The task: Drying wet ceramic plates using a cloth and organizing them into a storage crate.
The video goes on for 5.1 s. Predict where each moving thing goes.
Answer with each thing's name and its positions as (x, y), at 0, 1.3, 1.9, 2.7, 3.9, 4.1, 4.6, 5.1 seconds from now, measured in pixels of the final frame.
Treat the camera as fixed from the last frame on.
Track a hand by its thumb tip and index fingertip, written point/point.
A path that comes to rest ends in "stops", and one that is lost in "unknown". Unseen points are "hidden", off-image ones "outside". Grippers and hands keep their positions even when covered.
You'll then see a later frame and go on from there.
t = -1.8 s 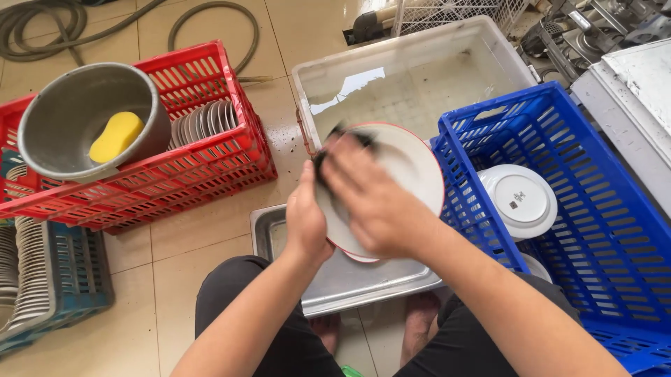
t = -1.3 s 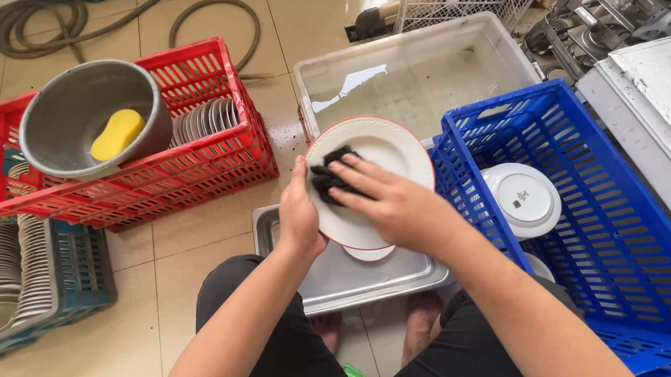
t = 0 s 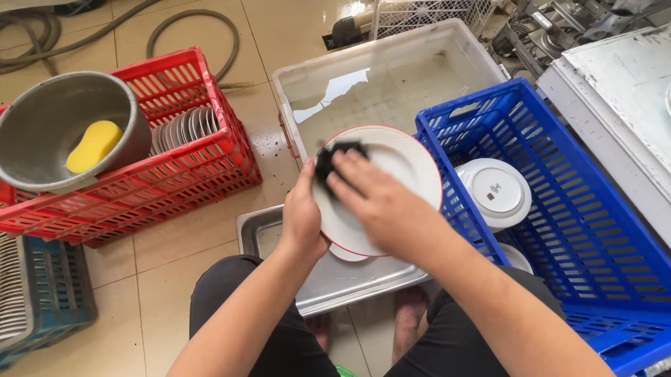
white red-rimmed plate: (376, 191) (417, 206) (551, 149) (518, 180) (495, 191) (495, 190) stops
black cloth: (335, 162) hidden (567, 224) (580, 238) (537, 240) (543, 244) (541, 140) (376, 152)
left hand: (311, 161)/(335, 157) (328, 190)/(352, 129) (471, 134)/(476, 115) (487, 151)/(489, 155) (465, 163)/(465, 167) (470, 153)/(472, 160) (475, 114)/(479, 104) (353, 126)/(349, 108)
right hand: (358, 204)/(331, 178) (490, 227)/(466, 205) (595, 198)/(606, 191) (572, 212)/(548, 203) (533, 218)/(517, 215) (540, 216)/(532, 222) (544, 149)/(541, 117) (377, 136)/(371, 135)

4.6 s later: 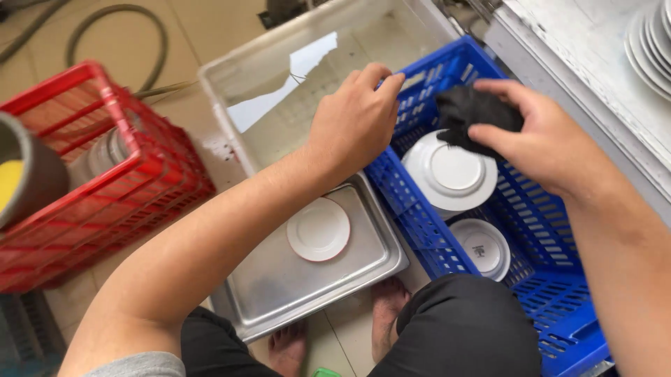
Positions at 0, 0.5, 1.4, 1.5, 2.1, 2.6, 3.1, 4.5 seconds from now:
white red-rimmed plate: (318, 229) (318, 229) (321, 226) (320, 227) (295, 226) (276, 211) (248, 206) (275, 196)
black cloth: (474, 118) (294, 155) (342, 246) (341, 247) (339, 244) (319, 210) (248, 158) (203, 172)
left hand: (392, 98)/(396, 83) (252, 133)/(244, 112) (285, 229)/(286, 228) (282, 231)/(284, 228) (280, 221)/(275, 211) (243, 220)/(243, 210) (178, 198)/(195, 183) (186, 189)/(210, 176)
right hand: (477, 130)/(472, 88) (288, 139)/(287, 136) (331, 234)/(348, 229) (330, 236)/(348, 231) (318, 230)/(338, 224) (314, 221)/(317, 188) (256, 169)/(247, 137) (232, 208)/(205, 183)

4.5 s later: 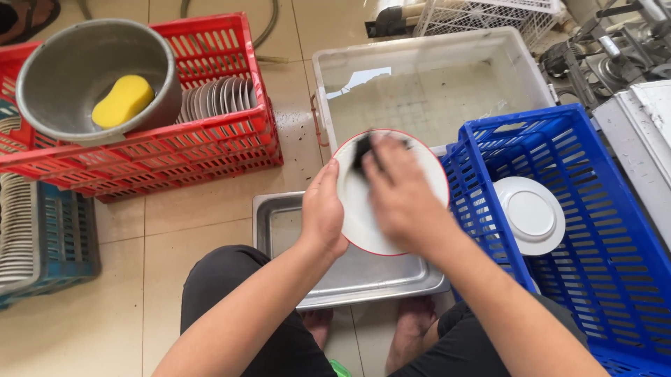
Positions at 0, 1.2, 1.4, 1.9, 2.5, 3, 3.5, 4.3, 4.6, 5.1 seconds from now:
white red-rimmed plate: (390, 192) (386, 194) (381, 194) (379, 188) (388, 185) (374, 181) (396, 194) (390, 185) (399, 201) (373, 183)
black cloth: (367, 151) (388, 187) (384, 176) (411, 153) (345, 191) (386, 185) (382, 155) (343, 194) (357, 169) (372, 194)
left hand: (336, 159)/(352, 155) (327, 163)/(346, 161) (326, 162)/(344, 159) (318, 158)/(338, 154) (327, 153)/(347, 154) (312, 153)/(334, 154) (338, 157)/(361, 157) (330, 151)/(350, 151) (340, 162)/(361, 163) (311, 151)/(334, 153)
right hand: (377, 190)/(365, 161) (413, 182)/(408, 143) (390, 197)/(380, 163) (414, 174)/(410, 136) (358, 229)/(331, 197) (410, 211)/(376, 187) (385, 193)/(375, 157) (360, 232)/(330, 199) (363, 211)/(350, 171) (393, 215)/(363, 187)

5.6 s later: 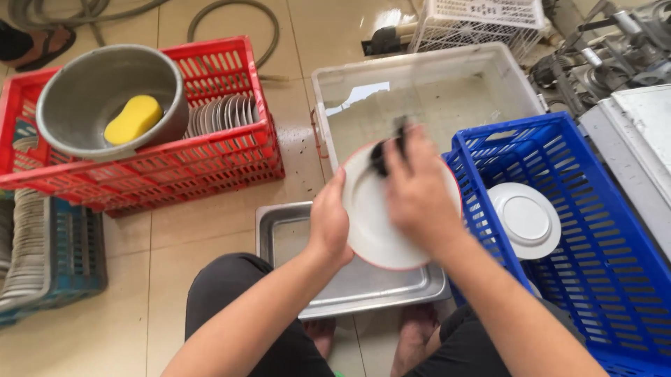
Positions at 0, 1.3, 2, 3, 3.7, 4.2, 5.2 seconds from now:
white red-rimmed plate: (401, 204) (375, 190) (366, 185) (386, 186) (384, 172) (363, 165) (383, 181)
black cloth: (388, 150) (388, 162) (358, 205) (358, 192) (439, 130) (336, 212) (371, 168)
left hand: (342, 167)/(361, 170) (316, 160)/(339, 158) (304, 165)/(327, 161) (327, 153)/(361, 164) (329, 165)/(345, 157) (302, 151)/(329, 156) (324, 168)/(340, 166)
right hand: (394, 179)/(388, 143) (407, 182)/(388, 158) (391, 228)/(357, 210) (379, 226)/(355, 194) (438, 149)/(437, 125) (353, 225)/(347, 223) (376, 186)/(367, 175)

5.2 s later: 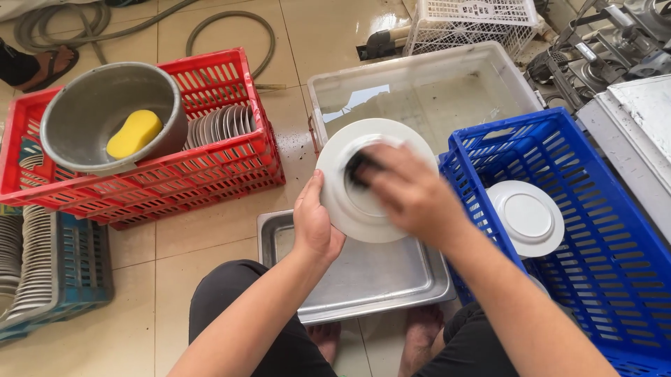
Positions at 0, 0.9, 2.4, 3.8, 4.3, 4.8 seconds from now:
white red-rimmed plate: (377, 180) (355, 165) (365, 178) (376, 176) (380, 182) (381, 181)
black cloth: (363, 168) (357, 197) (408, 134) (330, 198) stops
left hand: (318, 169)/(334, 166) (295, 160)/(312, 154) (306, 160)/(326, 159) (320, 158)/(339, 161) (320, 164)/(336, 171) (321, 164)/(336, 168)
right hand: (368, 185)/(360, 175) (372, 206)/(355, 205) (406, 150)/(398, 133) (336, 216)/(329, 208) stops

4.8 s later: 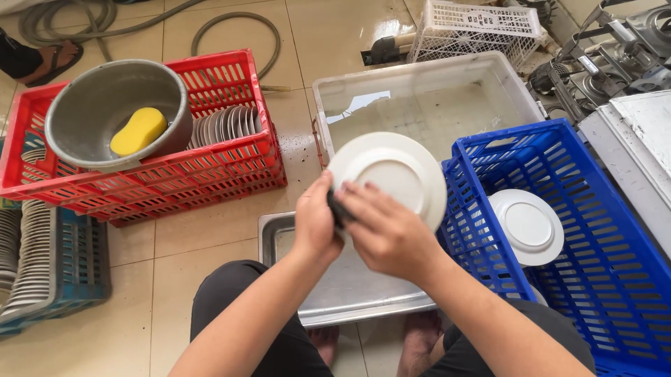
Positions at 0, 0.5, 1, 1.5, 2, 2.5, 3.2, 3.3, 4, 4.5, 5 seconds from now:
white red-rimmed plate: (387, 188) (388, 197) (390, 197) (375, 182) (389, 198) (389, 196) (395, 205) (411, 216) (391, 200) (401, 200) (405, 194)
black cloth: (338, 207) (344, 192) (375, 159) (432, 221) (349, 237) (349, 223) (416, 168) (392, 165) (404, 184) (415, 154) (376, 162)
left hand: (328, 170)/(343, 175) (332, 173)/(348, 178) (336, 172)/(353, 174) (315, 172)/(331, 166) (339, 178)/(353, 185) (327, 174)/(347, 177) (338, 172)/(362, 177) (355, 177)/(378, 186) (334, 166)/(358, 173) (344, 164)/(369, 173) (348, 160)/(370, 171)
right hand: (344, 225)/(337, 219) (347, 207)/(343, 199) (377, 181)/(367, 158) (408, 184)/(408, 173) (346, 264)/(342, 231) (366, 240)/(344, 214) (429, 186)/(421, 159) (401, 189)/(395, 161) (425, 204)/(399, 188) (432, 180)/(418, 148) (390, 192)/(378, 162)

